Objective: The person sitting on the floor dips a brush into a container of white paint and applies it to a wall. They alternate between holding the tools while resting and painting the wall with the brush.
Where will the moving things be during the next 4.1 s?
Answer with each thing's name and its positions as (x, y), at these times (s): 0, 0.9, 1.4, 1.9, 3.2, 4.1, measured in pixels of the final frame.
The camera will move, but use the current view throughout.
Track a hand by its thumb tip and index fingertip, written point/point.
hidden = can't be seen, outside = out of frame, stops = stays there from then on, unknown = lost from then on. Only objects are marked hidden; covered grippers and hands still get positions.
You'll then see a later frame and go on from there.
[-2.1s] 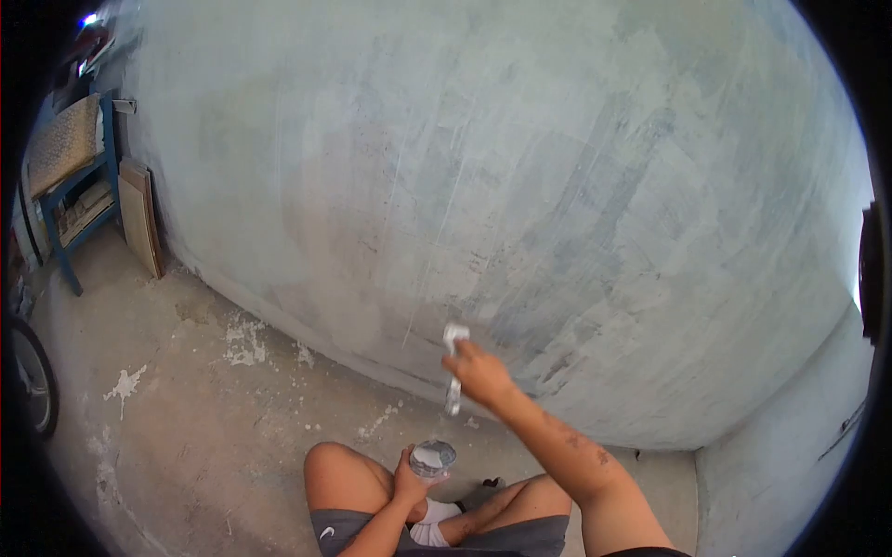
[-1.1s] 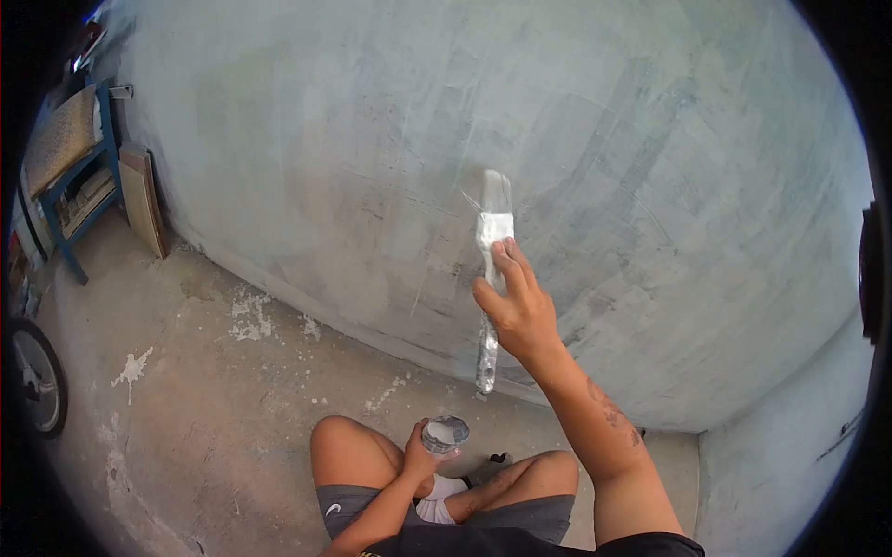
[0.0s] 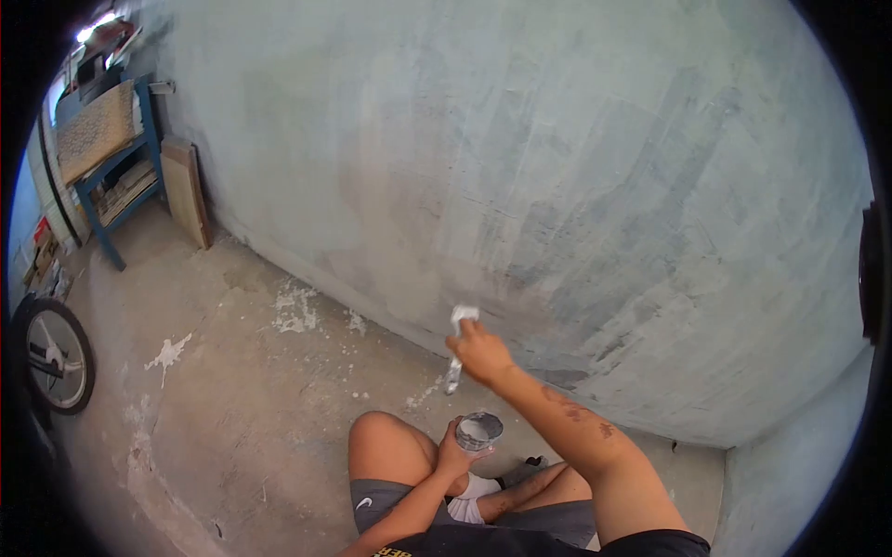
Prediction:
white paint-covered paintbrush: (460, 341) hidden hidden (568, 428) (529, 449) (563, 442)
clear plastic cup of white paint: (478, 433) hidden hidden (468, 453) (485, 451) (482, 448)

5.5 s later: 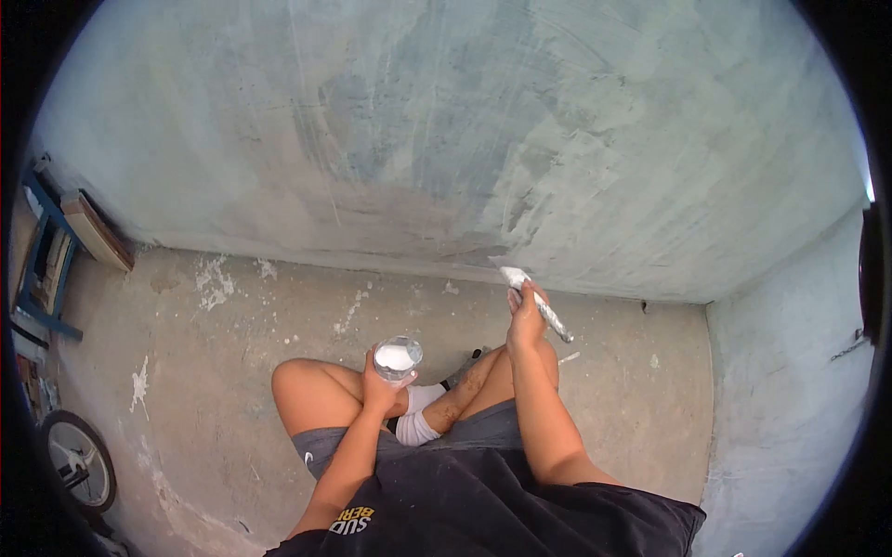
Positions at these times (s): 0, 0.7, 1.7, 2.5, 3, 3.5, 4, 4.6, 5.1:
white paint-covered paintbrush: (530, 292) (536, 277) (616, 188) (586, 211) (518, 283) (518, 276) (513, 285) (557, 269) (554, 272)
right hand: (527, 284)/(527, 281) (530, 265)/(532, 262) (619, 190)/(620, 181) (585, 219)/(589, 211) (511, 276)/(514, 272) (510, 269)/(510, 268) (508, 276)/(510, 275) (555, 261)/(555, 258) (552, 263)/(552, 260)

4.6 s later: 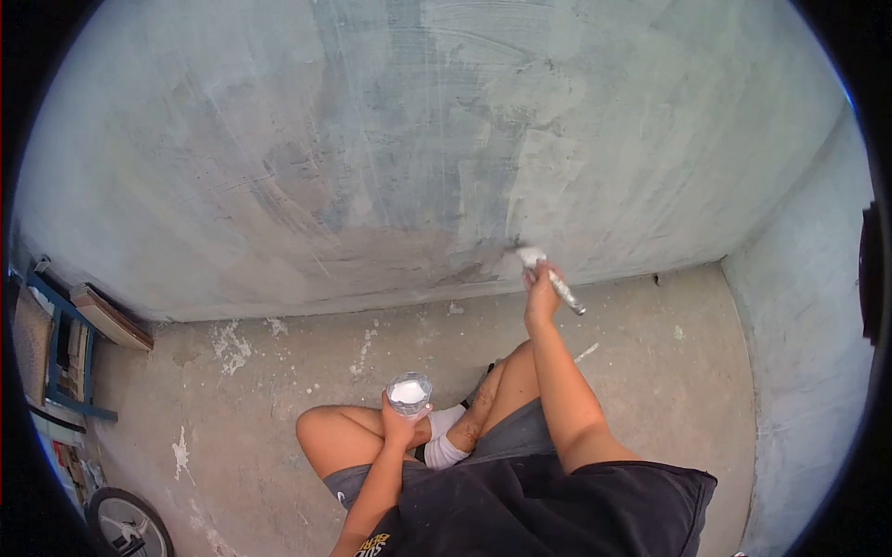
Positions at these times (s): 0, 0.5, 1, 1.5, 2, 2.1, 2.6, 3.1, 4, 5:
white paint-covered paintbrush: (545, 272) (543, 275) (544, 276) (566, 249) (573, 288) (577, 279) (586, 269) (553, 288) (579, 303) (449, 393)
right hand: (540, 264)/(540, 261) (539, 267)/(539, 263) (542, 270)/(543, 263) (566, 244)/(564, 238) (566, 279)/(567, 278) (570, 269)/(570, 267) (584, 261)/(584, 257) (546, 282)/(545, 280) (587, 300)/(581, 293) (452, 399)/(448, 401)

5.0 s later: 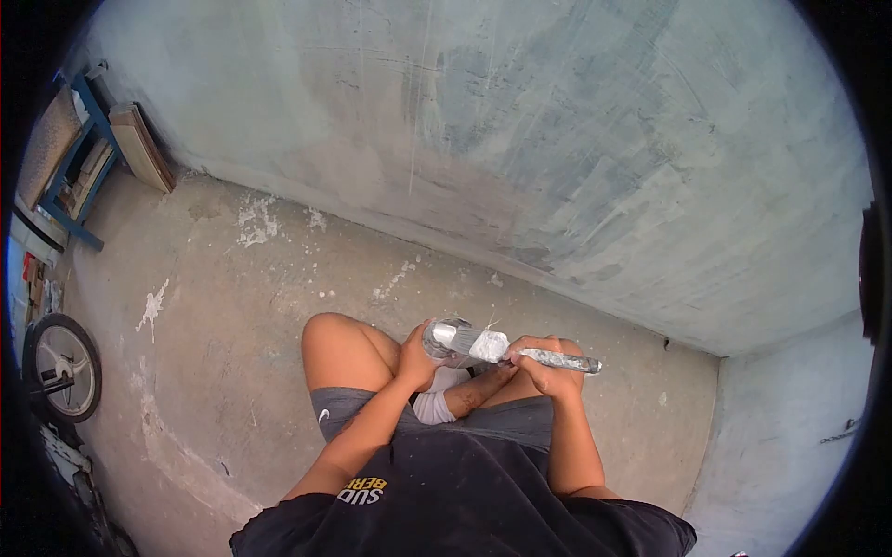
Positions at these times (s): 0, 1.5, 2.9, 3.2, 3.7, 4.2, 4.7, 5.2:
white paint-covered paintbrush: (513, 351) (518, 337) (500, 340) (501, 334) (504, 279) (598, 314) (493, 274) (548, 295)
clear plastic cup of white paint: (446, 340) (443, 337) (434, 329) stops
right hand: (515, 358)/(507, 358) (529, 337)/(517, 329) (531, 370)/(533, 360) (531, 368)/(533, 360) (516, 311)/(519, 302) (596, 345)/(600, 341) (493, 303)/(498, 297) (530, 316)/(535, 317)

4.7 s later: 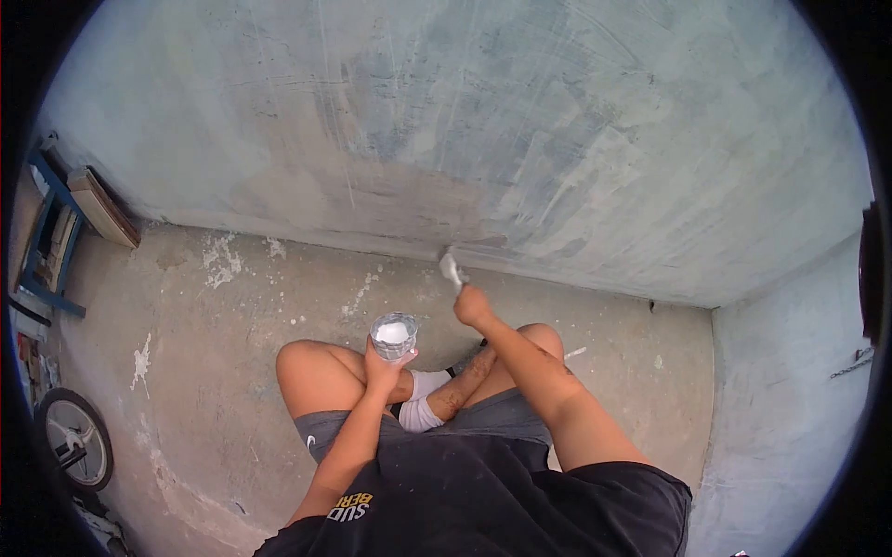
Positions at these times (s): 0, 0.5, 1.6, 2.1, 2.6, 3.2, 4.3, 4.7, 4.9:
white paint-covered paintbrush: (453, 272) (514, 283) (472, 272) (531, 283) (442, 269) (488, 267) (394, 261) (490, 279) (469, 270)
clear plastic cup of white paint: (393, 337) (398, 336) (390, 337) (392, 336) (389, 337) (393, 336) (385, 338) (384, 335) (375, 333)
left hand: (416, 352)/(388, 329) (419, 351)/(391, 328) (414, 352)/(385, 329) (415, 352)/(388, 329) (414, 353)/(386, 330) (416, 353)/(388, 330) (407, 349)/(368, 327) (405, 345)/(369, 323) (400, 342)/(360, 323)
right hand: (458, 301)/(462, 293) (500, 307)/(506, 307) (467, 307)/(473, 305) (511, 305)/(510, 303) (446, 305)/(447, 306) (477, 299)/(479, 294) (405, 297)/(402, 296) (472, 312)/(474, 306) (452, 306)/(457, 301)

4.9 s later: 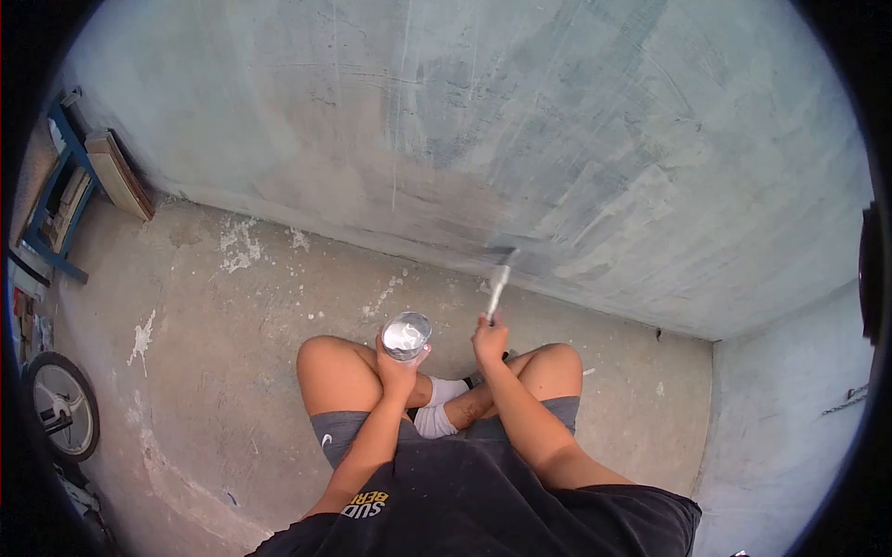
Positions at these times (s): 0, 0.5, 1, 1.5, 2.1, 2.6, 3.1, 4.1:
white paint-covered paintbrush: (499, 284) (485, 280) (444, 278) (491, 299) (430, 276) (507, 289) (477, 351) (489, 351)
clear plastic cup of white paint: (406, 337) (399, 337) (390, 338) (394, 338) (392, 341) (406, 339) (423, 346) (415, 338)
right hand: (479, 317)/(484, 313) (475, 314)/(478, 309) (438, 310)/(443, 303) (474, 325)/(480, 320) (432, 310)/(436, 298) (526, 330)/(525, 322) (533, 359)/(527, 352) (542, 372)/(535, 358)

